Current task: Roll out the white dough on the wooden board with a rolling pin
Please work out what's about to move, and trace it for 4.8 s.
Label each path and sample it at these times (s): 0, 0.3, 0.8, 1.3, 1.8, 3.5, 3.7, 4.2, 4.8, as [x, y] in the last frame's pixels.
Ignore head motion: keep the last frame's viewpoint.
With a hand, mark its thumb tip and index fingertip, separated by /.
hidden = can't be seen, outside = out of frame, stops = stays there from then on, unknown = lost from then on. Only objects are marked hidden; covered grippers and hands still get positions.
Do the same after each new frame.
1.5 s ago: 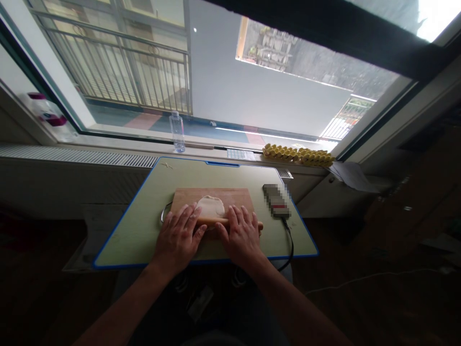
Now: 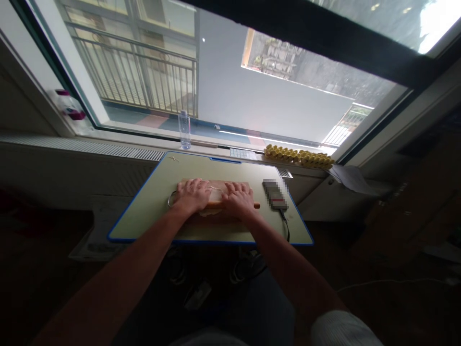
wooden rolling pin: [215, 205] [214, 204] [214, 199] [213, 195] [213, 196] [214, 205] [214, 204] [215, 198] [215, 197]
left hand: [209, 187]/[207, 182] [205, 189]/[204, 183] [209, 183]/[207, 181] [209, 175]/[206, 175] [210, 178]/[206, 180] [211, 186]/[207, 185] [211, 184]/[206, 183] [210, 174]/[207, 173] [209, 171]/[207, 172]
right hand: [224, 192]/[226, 182] [226, 193]/[229, 182] [223, 188]/[226, 181] [224, 180]/[227, 175] [222, 180]/[227, 182] [222, 191]/[225, 187] [222, 188]/[227, 186] [223, 179]/[230, 182] [223, 177]/[230, 182]

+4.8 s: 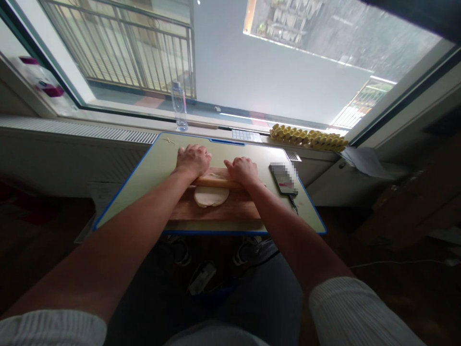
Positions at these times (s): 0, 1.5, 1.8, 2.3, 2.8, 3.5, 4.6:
wooden rolling pin: [217, 184] [217, 195] [217, 196] [218, 205] [218, 205] [217, 197] [217, 184]
left hand: [209, 154]/[207, 155] [211, 172]/[207, 170] [211, 179]/[207, 172] [209, 189]/[206, 179] [208, 190]/[207, 179] [213, 179]/[209, 170] [213, 155]/[209, 153]
right hand: [226, 161]/[233, 167] [226, 178]/[234, 169] [230, 184]/[235, 172] [231, 193]/[234, 181] [231, 194]/[233, 182] [230, 184]/[231, 173] [230, 165]/[237, 161]

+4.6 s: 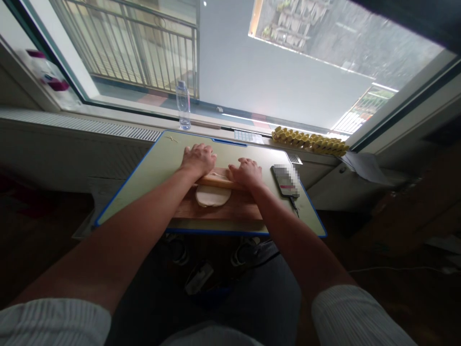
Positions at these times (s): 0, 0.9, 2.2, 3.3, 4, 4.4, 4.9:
wooden rolling pin: [218, 184] [218, 187] [219, 206] [219, 191] [219, 183] stops
left hand: [215, 155]/[212, 153] [218, 162]/[212, 161] [211, 192]/[210, 179] [217, 172]/[214, 167] [213, 153]/[210, 152] stops
right hand: [232, 165]/[239, 162] [230, 171]/[235, 169] [228, 196]/[233, 182] [228, 176]/[234, 168] [233, 162]/[238, 156] stops

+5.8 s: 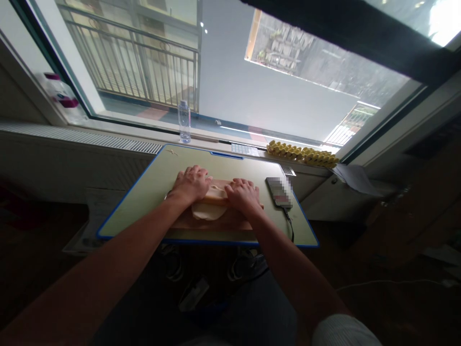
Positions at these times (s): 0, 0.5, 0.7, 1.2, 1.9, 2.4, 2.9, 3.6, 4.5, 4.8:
wooden rolling pin: [215, 201] [215, 206] [216, 205] [216, 207] [216, 199] [216, 190] [217, 186] stops
left hand: [211, 177]/[206, 175] [211, 190]/[206, 184] [210, 190]/[207, 184] [212, 192]/[209, 187] [213, 186]/[210, 181] [214, 176]/[210, 172] [213, 165]/[208, 164] [211, 156]/[208, 155] [210, 158]/[208, 158] [211, 162]/[207, 162]
right hand: [228, 186]/[233, 181] [228, 195]/[232, 186] [229, 194]/[231, 187] [227, 197]/[233, 188] [229, 188]/[231, 186] [226, 177]/[232, 175] [228, 170]/[234, 168] [229, 166]/[234, 165] [230, 165]/[234, 164] [228, 169]/[234, 168]

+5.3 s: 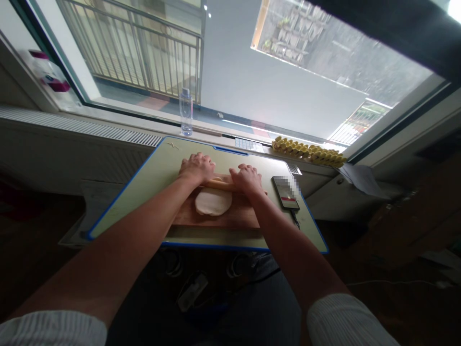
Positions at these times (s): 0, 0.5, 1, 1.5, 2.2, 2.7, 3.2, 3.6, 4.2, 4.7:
wooden rolling pin: [219, 185] [218, 190] [218, 197] [217, 204] [219, 192] [219, 185] [221, 181] [220, 181] [219, 184] [219, 188]
left hand: [214, 163]/[210, 163] [211, 170]/[209, 169] [210, 183]/[209, 178] [207, 195]/[206, 182] [214, 175]/[212, 174] [217, 167]/[214, 163] [215, 158]/[209, 157] [215, 159]/[210, 159] [215, 164]/[211, 162] [213, 171]/[210, 168]
right hand: [232, 169]/[238, 169] [233, 176]/[236, 176] [232, 190]/[236, 184] [229, 200]/[238, 191] [232, 182]/[235, 179] [231, 172]/[240, 167] [234, 165]/[241, 162] [235, 167]/[241, 164] [234, 171]/[240, 169] [234, 177]/[237, 173]

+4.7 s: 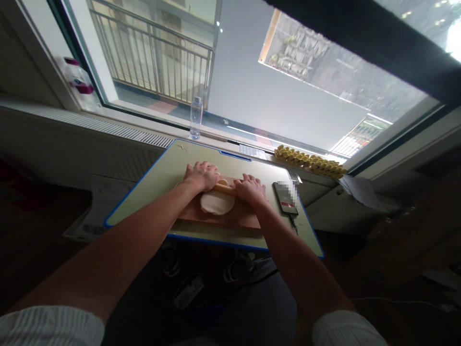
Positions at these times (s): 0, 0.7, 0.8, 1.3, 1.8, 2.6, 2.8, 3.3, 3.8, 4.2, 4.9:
wooden rolling pin: [223, 189] [221, 200] [220, 203] [222, 201] [225, 199] [223, 202] [222, 200] [220, 197] [220, 190] [221, 190] [222, 197]
left hand: [219, 173]/[216, 170] [214, 191]/[213, 180] [211, 198]/[211, 182] [209, 189]/[211, 182] [218, 182]/[216, 176] [211, 179]/[208, 178] [211, 181]/[210, 177] [214, 177]/[212, 174] [212, 164]/[209, 165] [213, 166]/[209, 166] [219, 177]/[211, 173]
right hand: [237, 180]/[241, 177] [233, 197]/[241, 188] [232, 204]/[241, 192] [240, 193]/[245, 188] [244, 193]/[251, 187] [249, 189]/[247, 188] [239, 190]/[241, 187] [236, 186]/[238, 182] [236, 177]/[241, 174] [236, 178]/[241, 175] [237, 187]/[241, 180]

